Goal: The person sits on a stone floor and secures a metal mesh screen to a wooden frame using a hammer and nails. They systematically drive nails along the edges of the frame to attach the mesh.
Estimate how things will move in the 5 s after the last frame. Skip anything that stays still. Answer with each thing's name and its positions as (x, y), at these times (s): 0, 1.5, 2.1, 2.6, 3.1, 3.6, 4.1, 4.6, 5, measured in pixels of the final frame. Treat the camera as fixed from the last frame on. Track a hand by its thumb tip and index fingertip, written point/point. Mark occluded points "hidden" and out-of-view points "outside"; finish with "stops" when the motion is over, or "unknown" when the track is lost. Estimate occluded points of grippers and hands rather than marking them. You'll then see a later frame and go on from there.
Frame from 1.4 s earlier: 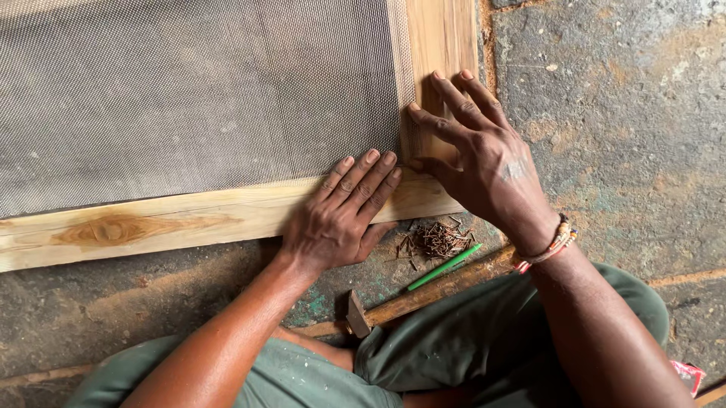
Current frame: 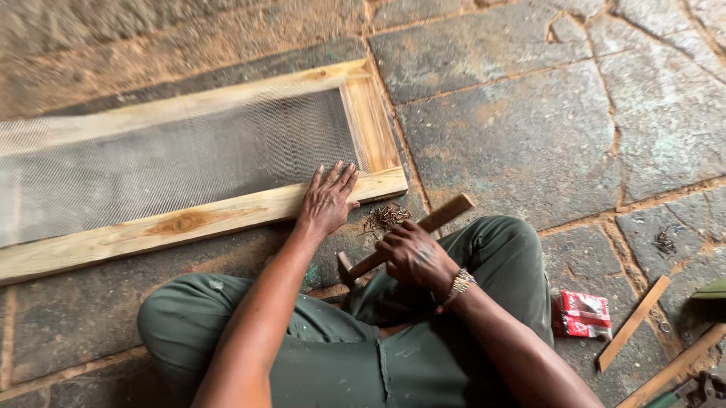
hammer with wooden handle: (399, 243) (451, 179) (455, 186) stops
small metal nail: hidden hidden hidden (383, 207) (376, 199) (372, 189) (369, 180) stops
left hand: (360, 198)/(357, 165) (360, 213)/(353, 177) (366, 214)/(360, 181) (374, 209)/(360, 178) (367, 198)/(367, 193) (364, 191)/(362, 191) (365, 179)/(362, 179) stops
right hand: (386, 262)/(381, 246) (446, 188)/(452, 175) (375, 248)/(375, 244) (385, 211)/(388, 205) (382, 200)/(389, 184) (379, 193)/(386, 160) stops

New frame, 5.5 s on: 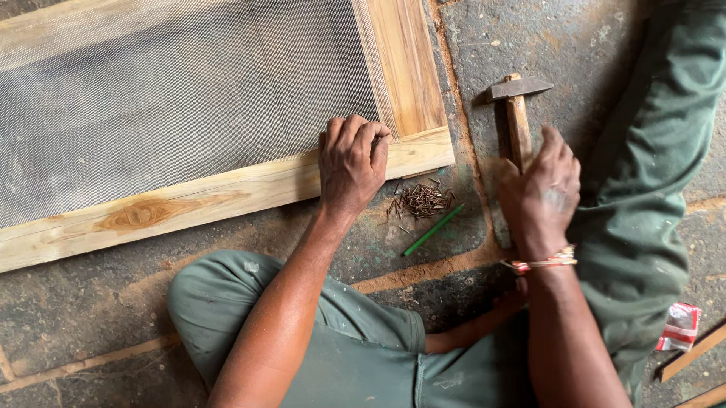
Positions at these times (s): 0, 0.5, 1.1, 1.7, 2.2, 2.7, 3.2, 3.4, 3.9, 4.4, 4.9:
hammer with wooden handle: (522, 151) (521, 150) (522, 151) (522, 151) (524, 152) (521, 152) (522, 138) (476, 165) (454, 181) (464, 184) (457, 195)
left hand: (387, 138)/(382, 136) (386, 136)/(380, 138) (387, 135)/(380, 136) (386, 133)/(381, 134) (388, 134)/(383, 135) (386, 134)/(382, 135) (389, 133)/(386, 133) (390, 133)/(386, 134) (388, 133)/(382, 134) (395, 140)/(379, 126) (410, 177)/(375, 129)
right hand: (505, 163)/(545, 132) (511, 169)/(530, 158) (510, 168)/(528, 161) (511, 168)/(529, 161) (511, 169)/(530, 161) (510, 168)/(528, 162) (508, 150)/(535, 136) (477, 184)/(498, 154) (457, 187)/(459, 161) (459, 187)/(464, 162) (464, 222)/(473, 180)

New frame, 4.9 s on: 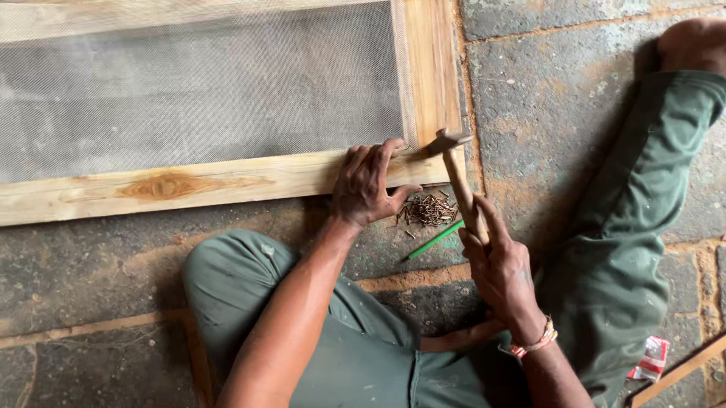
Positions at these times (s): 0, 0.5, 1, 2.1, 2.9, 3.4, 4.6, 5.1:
hammer with wooden handle: (467, 204) (454, 191) (449, 196) (451, 193) (450, 199) (460, 197) (458, 191) (455, 183)
left hand: (420, 188)/(397, 140) (422, 187)/(400, 142) (420, 187)/(401, 149) (425, 184)/(402, 146) (425, 184)/(400, 146) (378, 225)/(379, 230) (401, 101)/(402, 93) (401, 102)/(405, 88)
right hand: (467, 233)/(479, 196) (456, 225)/(464, 189) (457, 226)/(457, 190) (463, 226)/(462, 189) (458, 226)/(461, 196) (459, 225)/(470, 189) (454, 225)/(469, 186) (451, 221)/(465, 184)

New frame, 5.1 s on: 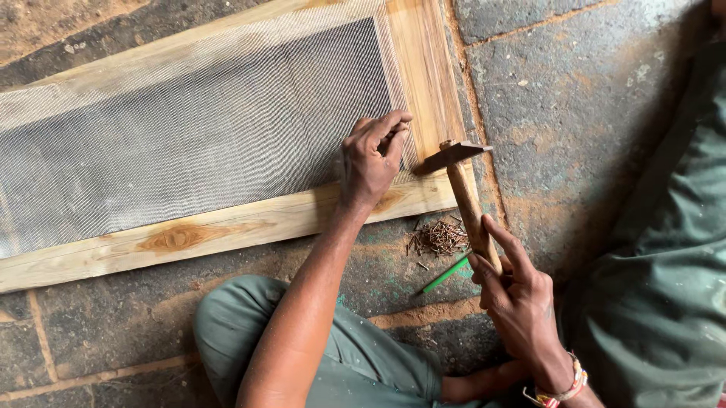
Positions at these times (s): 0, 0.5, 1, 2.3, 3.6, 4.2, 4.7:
hammer with wooden handle: (474, 219) (474, 218) (459, 178) (464, 171) (472, 163) (472, 164) (496, 162)
small metal nail: (406, 126) (403, 124) (397, 124) (404, 145) stops
left hand: (405, 129)/(406, 114) (404, 127)/(404, 106) (405, 125)/(393, 92) (417, 145)/(401, 91) (429, 152)/(386, 67) (429, 155)/(391, 72) (425, 151)/(387, 68)
right hand: (472, 265)/(487, 219) (474, 261)/(488, 214) (461, 217)/(464, 176) (459, 207)/(464, 175) (479, 200)/(480, 166) (471, 200)/(472, 169) (489, 199)/(506, 161)

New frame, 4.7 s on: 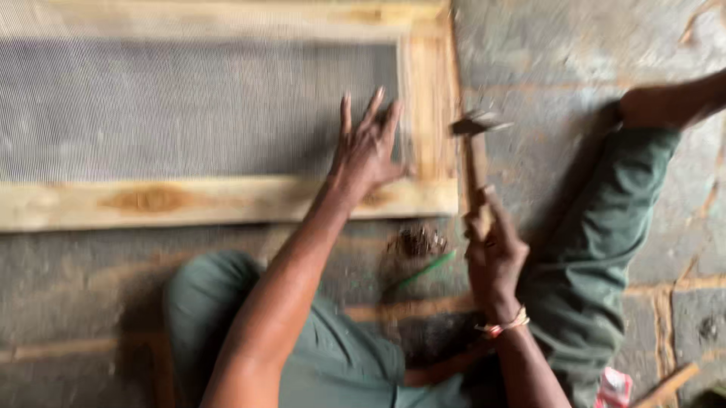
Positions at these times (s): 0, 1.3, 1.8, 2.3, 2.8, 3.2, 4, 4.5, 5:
hammer with wooden handle: (476, 187) (470, 199) (467, 224) (470, 223) (467, 224) (467, 223) (470, 209) (447, 175) (454, 183)
wooden frame with mesh screen: (147, 108) (136, 111) (131, 118) (149, 118) stops
small metal nail: hidden (385, 204) (403, 117) (399, 115) (402, 114) (404, 114) (403, 116) (401, 113) hidden
left hand: (412, 169)/(397, 91) (387, 207)/(385, 200) (400, 122)/(404, 106) (397, 116)/(400, 99) (398, 117)/(403, 97) (398, 115)/(404, 106) (398, 116)/(400, 109) (396, 117)/(396, 102) (399, 126)/(400, 91)
right hand: (466, 217)/(484, 187) (451, 221)/(467, 206) (447, 244)/(461, 226) (449, 241)/(462, 222) (446, 243)/(459, 224) (446, 243)/(459, 223) (451, 226)/(473, 199) (443, 204)/(455, 166) (453, 214)/(469, 181)

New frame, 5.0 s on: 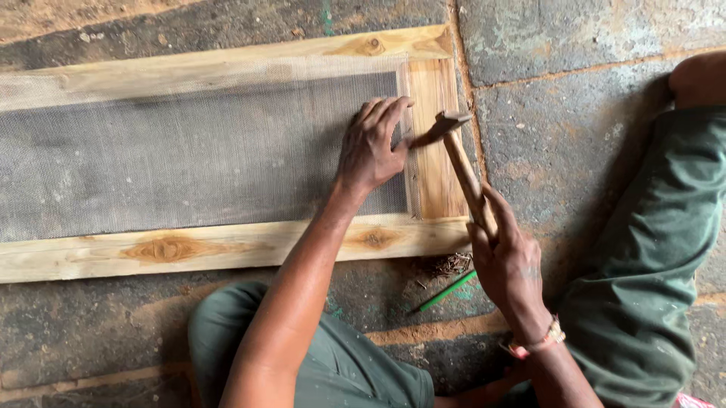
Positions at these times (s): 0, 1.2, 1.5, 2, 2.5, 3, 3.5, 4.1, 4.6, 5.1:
hammer with wooden handle: (471, 193) (477, 179) (457, 179) (487, 176) (487, 159) (469, 162) stops
left hand: (408, 136)/(405, 101) (414, 166)/(407, 104) (413, 163)/(409, 100) (412, 162)/(406, 101) (416, 163)/(406, 98) (413, 165)/(405, 97) (413, 151)/(409, 119) (401, 285)/(405, 286) (405, 290)/(409, 285) (400, 167)/(406, 158)
right hand: (474, 227)/(487, 189) (479, 227)/(489, 191) (476, 226)/(481, 192) (499, 215)/(497, 186) (499, 210)/(503, 175) (485, 215)/(486, 180) (487, 218)/(495, 182) (483, 218)/(493, 178) stops

